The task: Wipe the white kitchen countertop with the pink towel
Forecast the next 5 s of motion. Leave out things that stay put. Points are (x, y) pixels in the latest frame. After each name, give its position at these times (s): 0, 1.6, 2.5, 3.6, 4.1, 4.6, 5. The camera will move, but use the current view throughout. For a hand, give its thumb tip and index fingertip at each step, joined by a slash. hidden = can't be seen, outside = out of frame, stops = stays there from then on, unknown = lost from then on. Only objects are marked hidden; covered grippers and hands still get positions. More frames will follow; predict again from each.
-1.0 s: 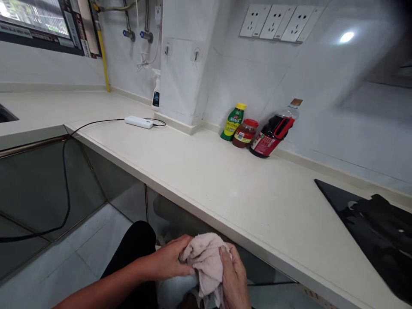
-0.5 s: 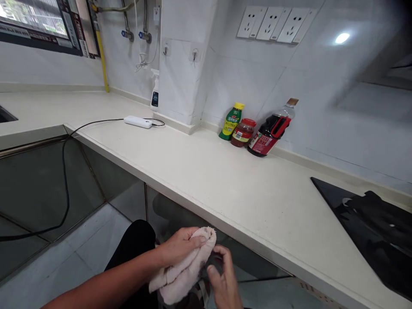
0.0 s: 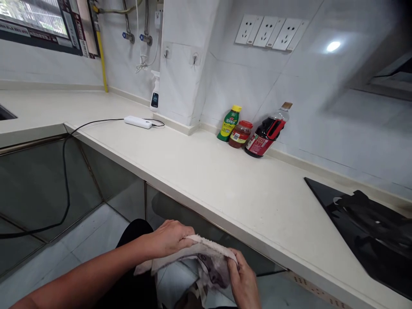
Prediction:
pink towel: (196, 257) (219, 197) hidden (223, 190) (273, 226) (328, 256) (318, 225)
left hand: (193, 242)/(188, 246) (200, 138)/(200, 152) unknown
right hand: (229, 256)/(224, 253) (276, 183)/(274, 186) (284, 224)/(278, 219) (196, 181)/(204, 169) (253, 215)/(252, 203) (306, 242)/(314, 232) (294, 206)/(301, 198)

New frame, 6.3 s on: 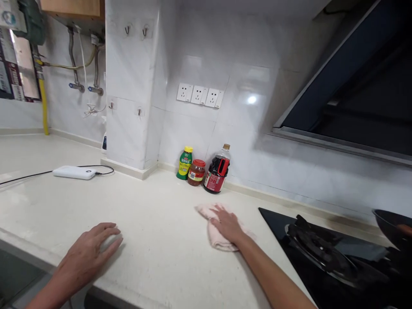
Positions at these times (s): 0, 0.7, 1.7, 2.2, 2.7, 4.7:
pink towel: (222, 227) (218, 280) (270, 256) (209, 209) (162, 192) hidden
right hand: (212, 221)/(210, 211) (199, 276)/(198, 254) (259, 261)/(256, 246) (196, 199)/(203, 195) (146, 188)/(153, 182) unknown

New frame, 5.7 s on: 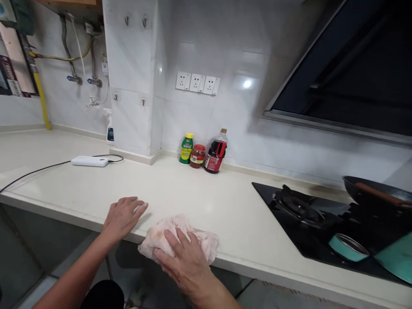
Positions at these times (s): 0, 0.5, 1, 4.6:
pink towel: (179, 242) (253, 262) (264, 265) (206, 191)
left hand: (145, 206)/(144, 205) (145, 206)/(144, 205) (149, 208)/(146, 205) (220, 190)/(213, 184)
right hand: (167, 263)/(157, 248) (251, 281)/(250, 254) (264, 283)/(253, 252) (310, 250)/(303, 250)

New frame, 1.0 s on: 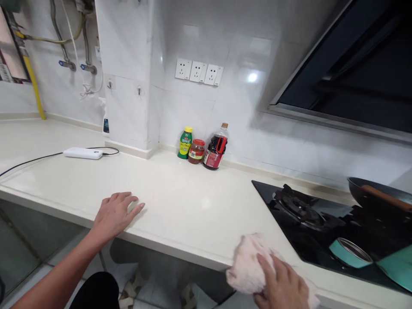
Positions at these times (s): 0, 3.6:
pink towel: (259, 268) (203, 188)
left hand: (141, 205)/(138, 202) (217, 188)/(210, 181)
right hand: (258, 286)/(248, 254) (308, 254)/(300, 252)

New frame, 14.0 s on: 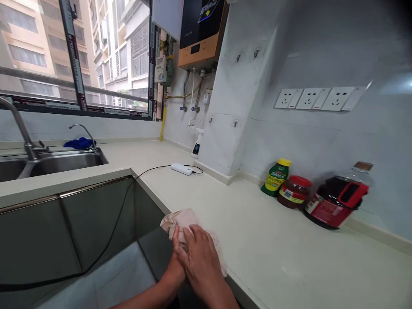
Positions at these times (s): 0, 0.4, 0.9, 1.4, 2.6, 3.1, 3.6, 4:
pink towel: (188, 233) (189, 230) outside outside outside hidden hidden outside
left hand: (192, 247)/(183, 223) (180, 234)/(181, 224) (220, 220)/(219, 218) (221, 223)/(219, 218) (218, 217)/(215, 214) unknown
right hand: (180, 247)/(183, 231) (192, 242)/(188, 225) outside unknown

